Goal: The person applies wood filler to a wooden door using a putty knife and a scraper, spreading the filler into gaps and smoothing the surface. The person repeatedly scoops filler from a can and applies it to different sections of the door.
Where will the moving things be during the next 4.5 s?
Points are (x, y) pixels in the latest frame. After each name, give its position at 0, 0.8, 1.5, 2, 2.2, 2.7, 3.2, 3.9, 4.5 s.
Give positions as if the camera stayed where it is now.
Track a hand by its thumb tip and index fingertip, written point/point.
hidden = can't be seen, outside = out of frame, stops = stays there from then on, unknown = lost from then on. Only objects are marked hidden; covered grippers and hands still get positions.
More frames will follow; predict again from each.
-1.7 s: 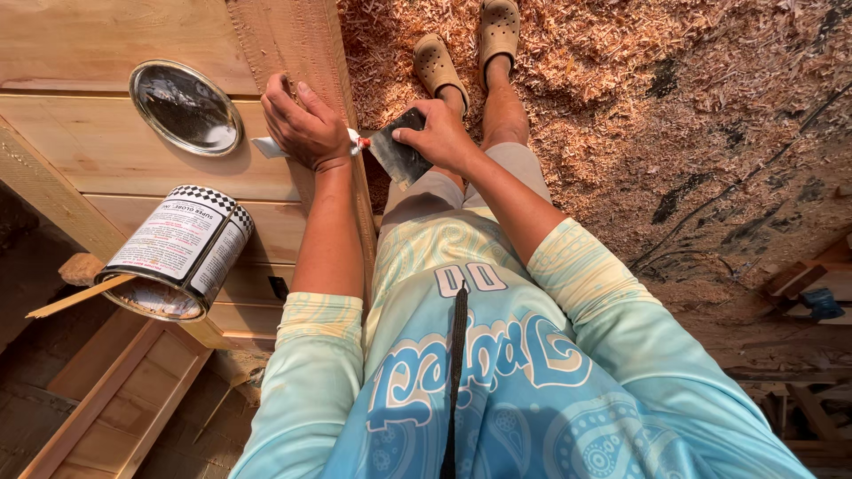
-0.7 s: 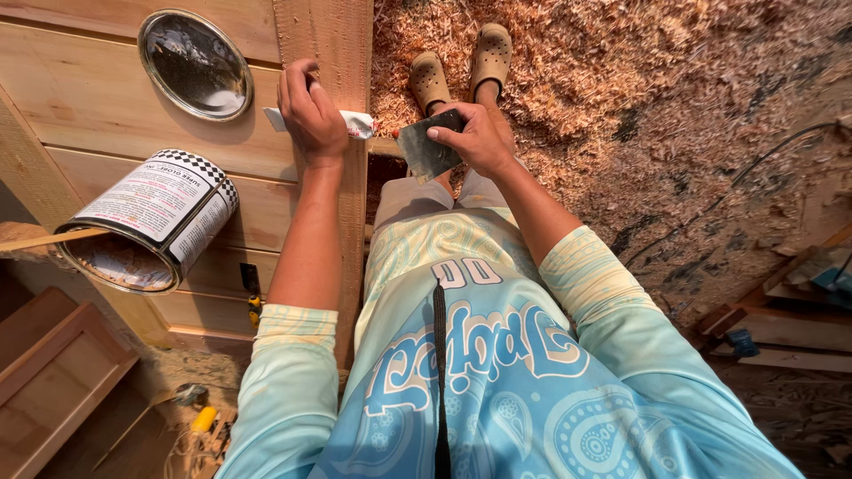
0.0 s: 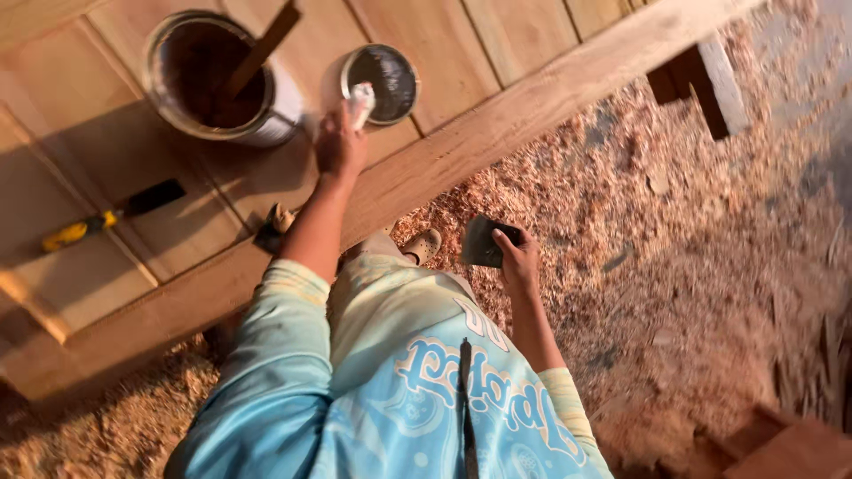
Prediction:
white hardener tube: (359, 106) (351, 123) (351, 123) (351, 123) (351, 123) hidden hidden hidden hidden
small dark metal putty scraper: (489, 243) (423, 213) (590, 241) outside outside outside outside outside outside
wide square metal scraper: (274, 229) (295, 233) (508, 167) (760, 212) (813, 218) outside outside outside outside
left hand: (361, 125)/(348, 96) (298, 260)/(270, 230) (491, 163)/(505, 150) (750, 194)/(764, 198) (807, 199)/(818, 203) outside outside outside outside
right hand: (499, 233)/(500, 226) (425, 199)/(425, 196) (601, 241)/(600, 230) outside outside outside outside outside outside

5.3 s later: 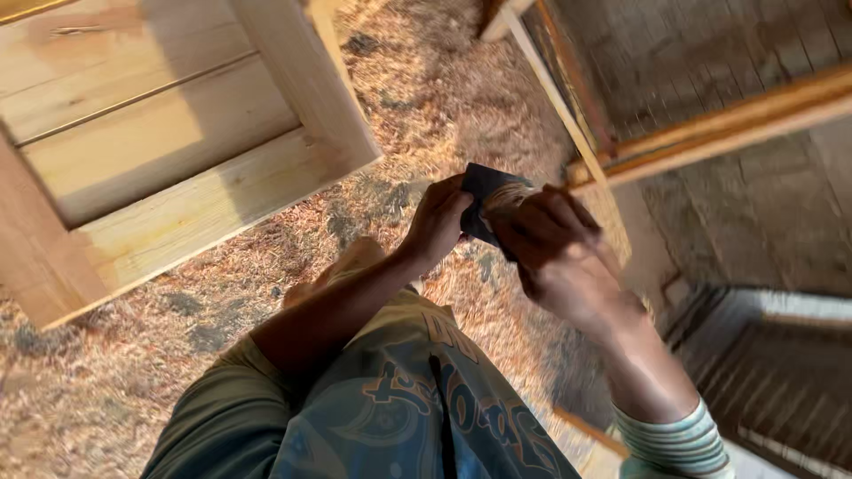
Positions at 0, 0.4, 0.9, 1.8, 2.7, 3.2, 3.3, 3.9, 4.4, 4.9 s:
small dark metal putty scraper: (448, 169) (562, 28) outside outside outside outside outside outside outside outside
wide square metal scraper: (494, 206) (514, 59) outside outside outside outside outside outside outside outside
left hand: (468, 194)/(484, 202) (486, 61)/(498, 65) outside outside outside outside outside outside outside outside
right hand: (554, 221)/(522, 202) (578, 28)/(545, 20) outside outside outside outside outside outside outside outside

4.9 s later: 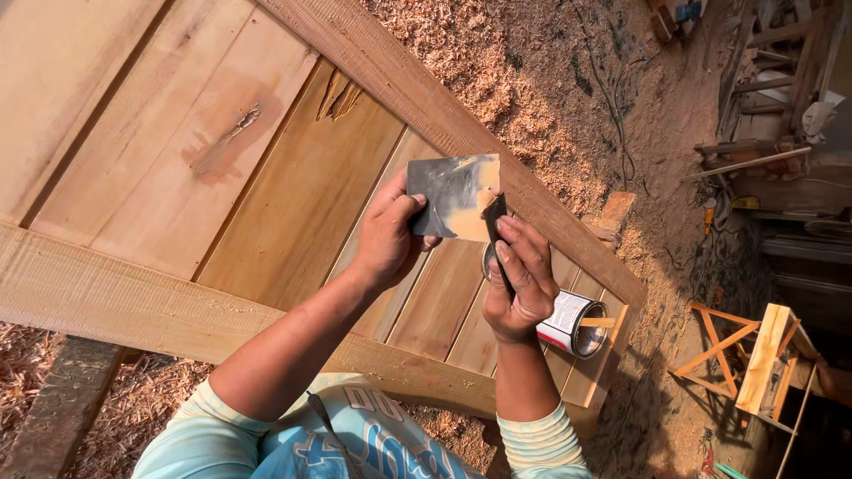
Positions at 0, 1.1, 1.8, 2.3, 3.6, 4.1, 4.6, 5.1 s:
small dark metal putty scraper: (497, 239) (363, 170) (378, 122) (381, 99) (341, 114) (340, 101) (337, 129) (326, 155)
wide square metal scraper: (453, 197) (338, 174) (247, 92) (242, 95) (244, 86) stops
left hand: (421, 200)/(444, 174) (317, 172)/(331, 162) (222, 100)/(227, 78) (217, 107)/(220, 80) (221, 102)/(222, 70) stops
right hand: (490, 253)/(494, 242) (391, 175)/(363, 163) (391, 128)/(375, 111) (399, 108)/(384, 91) (362, 123)/(343, 103) (337, 111)/(326, 91) (361, 142)/(342, 125) (342, 164)/(329, 151)

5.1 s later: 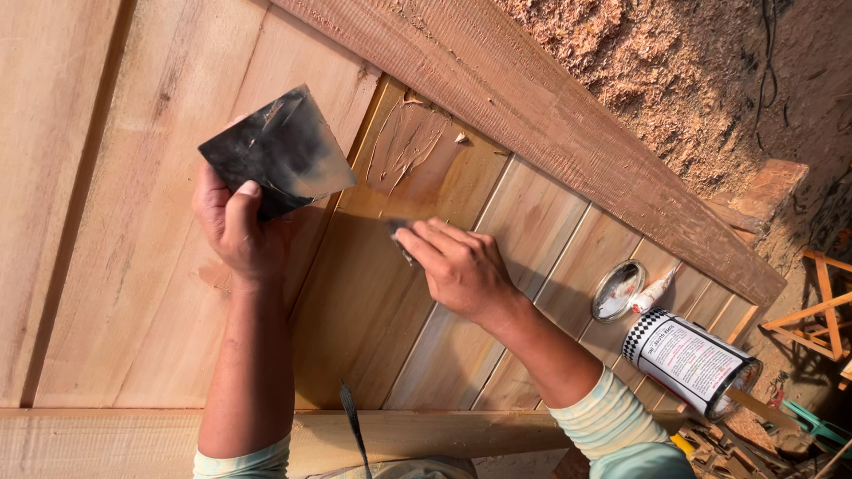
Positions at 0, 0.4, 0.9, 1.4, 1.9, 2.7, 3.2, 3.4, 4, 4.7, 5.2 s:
small dark metal putty scraper: (402, 236) (512, 255) (492, 235) (474, 242) (468, 184) (421, 112) (399, 140) (399, 195) (435, 149) (432, 126) (407, 222)
wide square metal scraper: (277, 153) (409, 220) (404, 241) (291, 262) (115, 382) (289, 394) (280, 422) (274, 415) (311, 328) (335, 340) (333, 344)
left hand: (251, 189)/(242, 133) (379, 245)/(384, 197) (375, 258)/(392, 208) (253, 279)/(263, 226) (145, 304)/(132, 317) (249, 405)/(270, 357) (238, 431)/(263, 380) (234, 426)/(257, 375) (286, 356)/(281, 306) (309, 361)/(309, 313) (308, 364)/(309, 317)
right hand: (425, 246)/(405, 229) (522, 268)/(533, 236) (518, 258)/(503, 237) (495, 252)/(473, 234) (481, 193)/(469, 167) (441, 127)/(426, 98) (410, 160)/(392, 132) (398, 216)/(377, 190) (458, 163)/(439, 136) (433, 143)/(418, 112) (405, 242)/(387, 216)

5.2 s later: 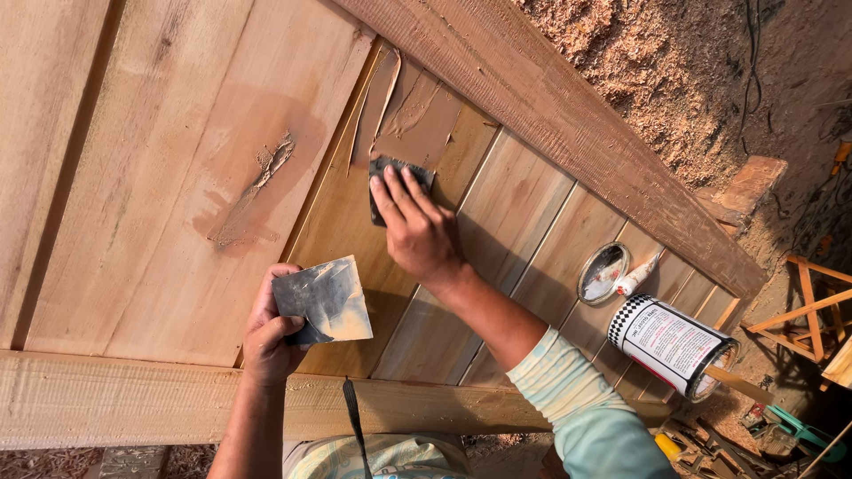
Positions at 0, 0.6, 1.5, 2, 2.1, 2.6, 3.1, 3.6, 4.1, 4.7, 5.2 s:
small dark metal putty scraper: (397, 184) (400, 74) (418, 127) (410, 97) (410, 106) (395, 187) (352, 158) (456, 122) (407, 139) (502, 234) (522, 306)
wide square metal scraper: (322, 302) (320, 305) (334, 273) (336, 272) (335, 274) (329, 278) (306, 299) (319, 295) (331, 283) (385, 234) (440, 255)
left hand: (297, 318)/(300, 275) (294, 322)/(295, 276) (307, 295)/(309, 247) (309, 293)/(312, 244) (308, 295)/(311, 246) (304, 300)/(306, 251) (276, 322)/(277, 271) (290, 314)/(294, 263) (303, 309)/(305, 258) (364, 262)/(364, 228) (416, 277)/(422, 235)
right hand: (395, 204)/(378, 176) (426, 94)/(408, 61) (441, 148)/(416, 121) (412, 115)/(393, 85) (406, 130)/(387, 96) (397, 221)/(373, 186) (375, 163)/(355, 148) (479, 134)/(462, 113) (439, 157)/(406, 137) (519, 249)/(520, 215) (532, 325)/(536, 300)

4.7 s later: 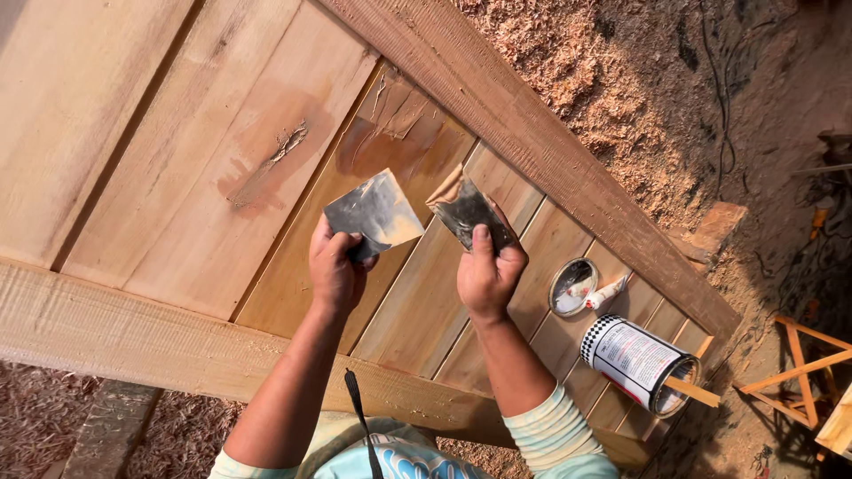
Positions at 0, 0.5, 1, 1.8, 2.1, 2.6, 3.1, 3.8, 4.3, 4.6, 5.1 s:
small dark metal putty scraper: (469, 213) (477, 262) (470, 284) (456, 447) (361, 382) (233, 376) (90, 370) outside outside outside outside
wide square metal scraper: (373, 214) (417, 229) (414, 242) outside outside outside outside hidden hidden hidden hidden
left hand: (353, 236)/(356, 208) (395, 246)/(403, 211) (385, 256)/(398, 221) outside outside outside outside unknown
right hand: (482, 226)/(484, 199) (486, 281)/(488, 257) (474, 302)/(461, 281) (485, 440)/(460, 437) (363, 383)/(368, 370) (258, 399)/(259, 377) (96, 384)/(112, 363) outside outside outside outside

